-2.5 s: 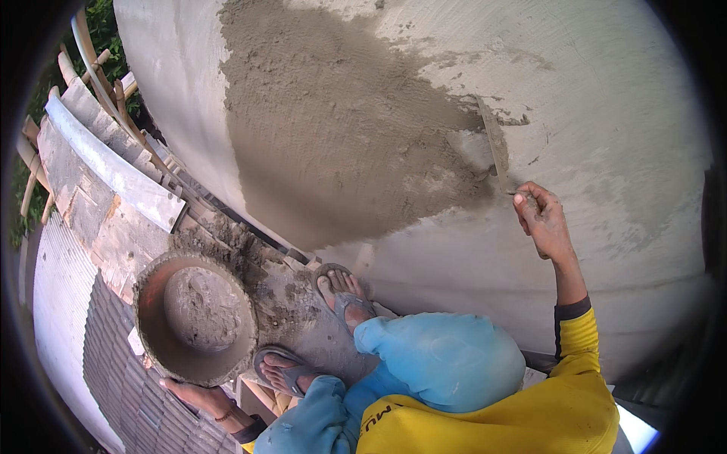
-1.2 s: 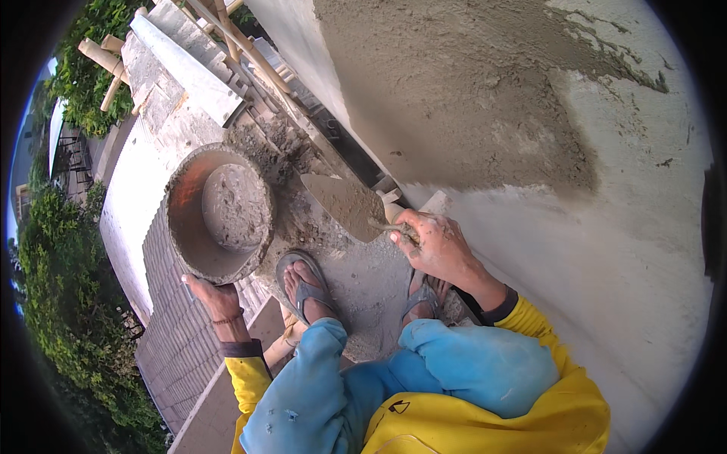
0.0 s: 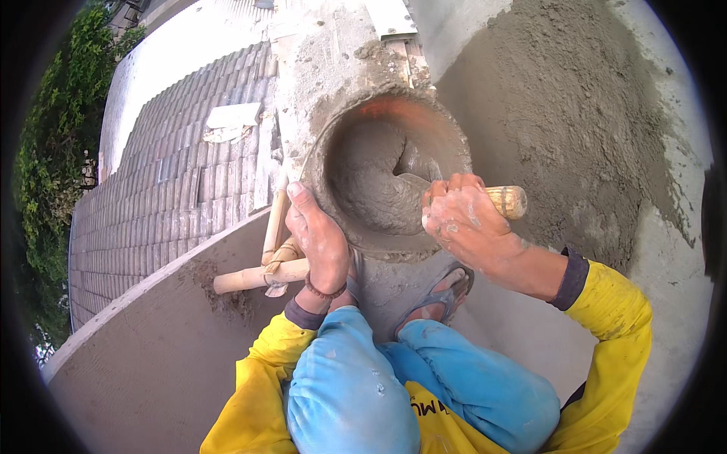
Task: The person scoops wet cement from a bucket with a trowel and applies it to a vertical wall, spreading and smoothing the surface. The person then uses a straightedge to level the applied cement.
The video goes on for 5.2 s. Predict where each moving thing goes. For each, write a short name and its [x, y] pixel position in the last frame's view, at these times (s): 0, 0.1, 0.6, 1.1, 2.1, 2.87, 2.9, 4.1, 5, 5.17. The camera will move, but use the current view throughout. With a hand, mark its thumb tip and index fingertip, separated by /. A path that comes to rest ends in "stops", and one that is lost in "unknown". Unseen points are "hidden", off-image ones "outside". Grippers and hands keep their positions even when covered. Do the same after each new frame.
wooden-handled trowel: [445, 193] [447, 197] [432, 168] [462, 136] [471, 110] [408, 167] [411, 176] [416, 214] [388, 174] [409, 200]
cement-crusted bucket of mortar: [389, 176] [392, 175] [393, 164] [399, 167] [396, 166] [391, 161] [392, 161] [390, 171] [366, 174] [361, 176]
left hand: [290, 186]/[311, 185] [296, 179]/[323, 190] [303, 137]/[324, 176] [318, 117]/[331, 162] [317, 106]/[324, 149] [304, 93]/[310, 132] [303, 94]/[309, 133] [290, 175]/[317, 173] [260, 178]/[292, 175] [257, 183]/[289, 179]
right hand: [445, 215]/[445, 205] [442, 216]/[440, 209] [440, 177]/[440, 169] [476, 148]/[474, 144] [463, 120]/[469, 110] [415, 170]/[421, 159] [417, 180]/[422, 168] [416, 221]/[427, 211] [406, 183]/[410, 172] [425, 221]/[430, 210]

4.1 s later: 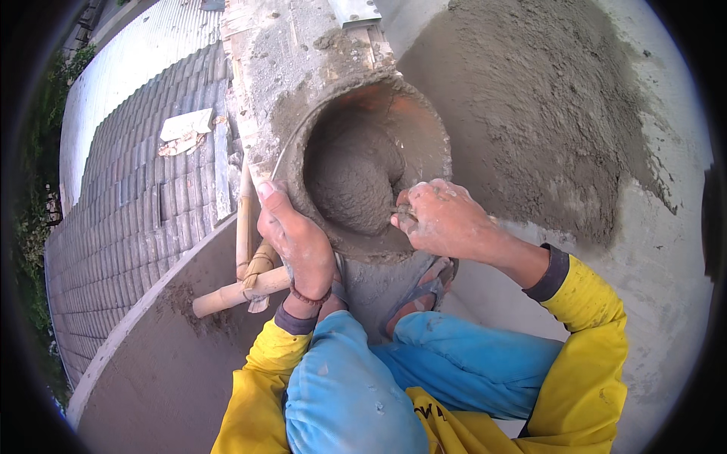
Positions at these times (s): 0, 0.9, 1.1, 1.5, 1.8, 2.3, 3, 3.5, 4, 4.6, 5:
wooden-handled trowel: [398, 209] [365, 171] [392, 197] [415, 170] [411, 179] [422, 186] [532, 194] [428, 160] [389, 183] stops
cement-crusted bucket of mortar: [368, 168] [334, 172] [329, 175] [336, 171] [347, 171] [362, 167] [357, 164] [305, 168] [278, 133] [290, 132] [293, 138]
left hand: [261, 187]/[288, 179] [226, 192]/[259, 184] [223, 198]/[257, 189] [229, 197]/[264, 187] [233, 200]/[257, 186] [256, 183]/[285, 181] [247, 173]/[286, 180] [210, 181]/[231, 173] [316, 176]/[312, 166] [339, 195]/[333, 189] [335, 197]/[328, 193]
right hand: [400, 217]/[409, 204] [387, 179]/[391, 167] [413, 217]/[417, 205] [430, 187]/[435, 178] [434, 200]/[429, 186] [441, 214]/[430, 200] [553, 201]/[541, 191] [451, 190]/[453, 166] [549, 367]/[561, 353] [416, 437]/[417, 436] [417, 428]/[415, 433]

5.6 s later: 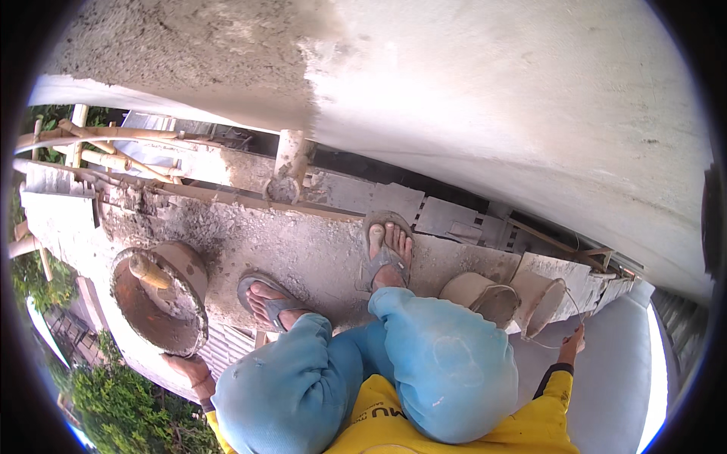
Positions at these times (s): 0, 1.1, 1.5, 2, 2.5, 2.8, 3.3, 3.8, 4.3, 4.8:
cement-crusted bucket of mortar: [161, 297] [192, 263] [164, 299] stops
water bucket with wire handle: [538, 304] [307, 256] [137, 319] [66, 343] [82, 298] [83, 304] [95, 305] [87, 311] [89, 319] [54, 271]
left hand: [174, 327]/[179, 313] [172, 345]/[177, 322] [140, 373]/[137, 355] [81, 379]/[79, 333] [100, 320]/[104, 312] [99, 322]/[103, 314] [111, 327]/[116, 313] [105, 319]/[114, 310] [118, 336]/[116, 320] [61, 290]/[66, 279]
right hand: [583, 322]/[574, 329] [517, 286]/[524, 265] unknown

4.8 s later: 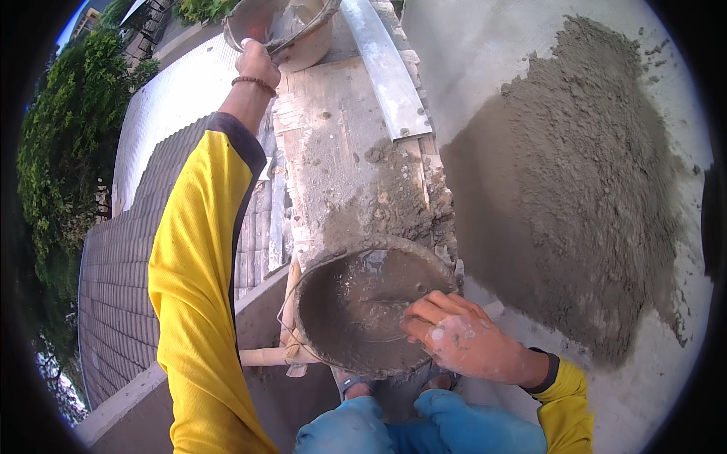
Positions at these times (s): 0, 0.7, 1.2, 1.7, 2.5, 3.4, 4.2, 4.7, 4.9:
wooden-handled trowel: [411, 320] [417, 319] [426, 256] [455, 283] [436, 331] [424, 273] [431, 308] [413, 308] [424, 289]
cement-crusted bucket of mortar: [375, 306] [375, 306] [388, 307] [400, 311] [403, 317] [400, 309] [395, 305] [395, 300] [397, 293]
water bucket with wire handle: [286, 27] [281, 60] [277, 96] stops
left hand: [247, 39]/[261, 44] [242, 136]/[265, 142] [301, 281]/[319, 292] [311, 284]/[337, 290] [320, 297]/[344, 312] [313, 266]/[332, 286] [304, 255]/[322, 277] [306, 247]/[317, 272] [310, 239]/[324, 261]
right hand: [423, 339]/[422, 334] [446, 337]/[439, 318] [451, 275]/[436, 258] [474, 318]/[467, 301] [449, 344]/[455, 325] [443, 293]/[433, 279] [448, 324]/[445, 314] [426, 316]/[429, 306] [449, 298]/[452, 290]

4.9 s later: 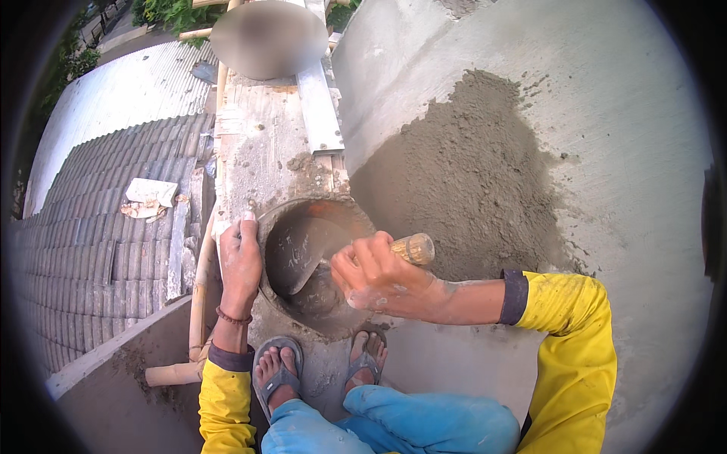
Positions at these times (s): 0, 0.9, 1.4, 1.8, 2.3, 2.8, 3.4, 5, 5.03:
wooden-handled trowel: [341, 261] [340, 311] [344, 281] [345, 227] [363, 237] [368, 290] [375, 226] [367, 291] [368, 276]
cement-crusted bucket of mortar: [318, 266] [324, 278] [321, 274] [314, 278] [314, 274] [321, 276] [336, 271] [331, 277] [332, 278]
left hand: [245, 213]/[252, 240] [252, 240]/[263, 259] [246, 228]/[252, 256] [240, 227]/[248, 255] [244, 218]/[251, 249] [249, 230]/[258, 258] [261, 228]/[264, 257] stops
right hand: [365, 261]/[367, 251] [354, 318]/[357, 304] [362, 282]/[357, 270] [358, 250]/[355, 235] [394, 252]/[385, 242] [390, 299]/[376, 280] [389, 255]/[383, 242] [380, 307]/[373, 289] [383, 300]/[375, 280]

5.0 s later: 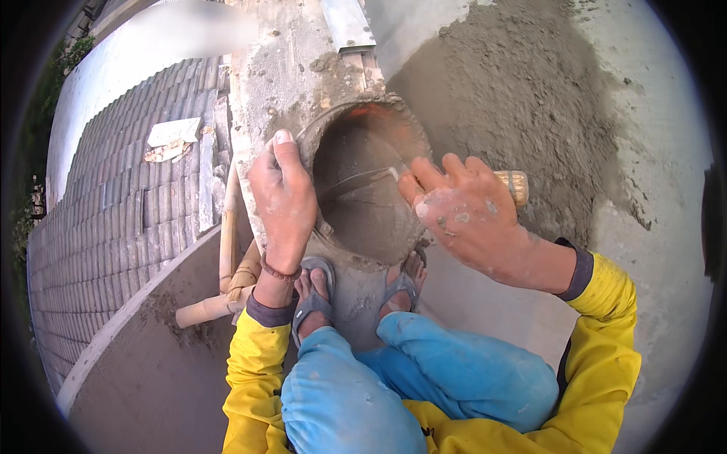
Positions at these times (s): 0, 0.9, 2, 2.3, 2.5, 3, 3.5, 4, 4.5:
wooden-handled trowel: [409, 179] [408, 164] [409, 171] [415, 171] [407, 225] [415, 209] [400, 207] [432, 187] [397, 219]
cement-crusted bucket of mortar: [366, 182] [362, 176] [360, 177] [360, 179] [365, 178] [375, 182] [371, 180] [383, 182] [368, 187]
left hand: [277, 133]/[287, 167] [264, 145]/[278, 176] [267, 146]/[283, 177] [263, 153]/[279, 184] [264, 155]/[282, 179] [280, 162]/[295, 189] [267, 157]/[285, 186] [301, 160]/[311, 193] [274, 162]/[285, 196]
right hand: [427, 210]/[418, 185] [412, 189]/[410, 176] [413, 191]/[410, 176] [418, 208]/[414, 187] [419, 242]/[414, 221] [414, 244]/[412, 230] [405, 231]/[401, 214] [436, 217]/[436, 203] [426, 242]/[430, 223]

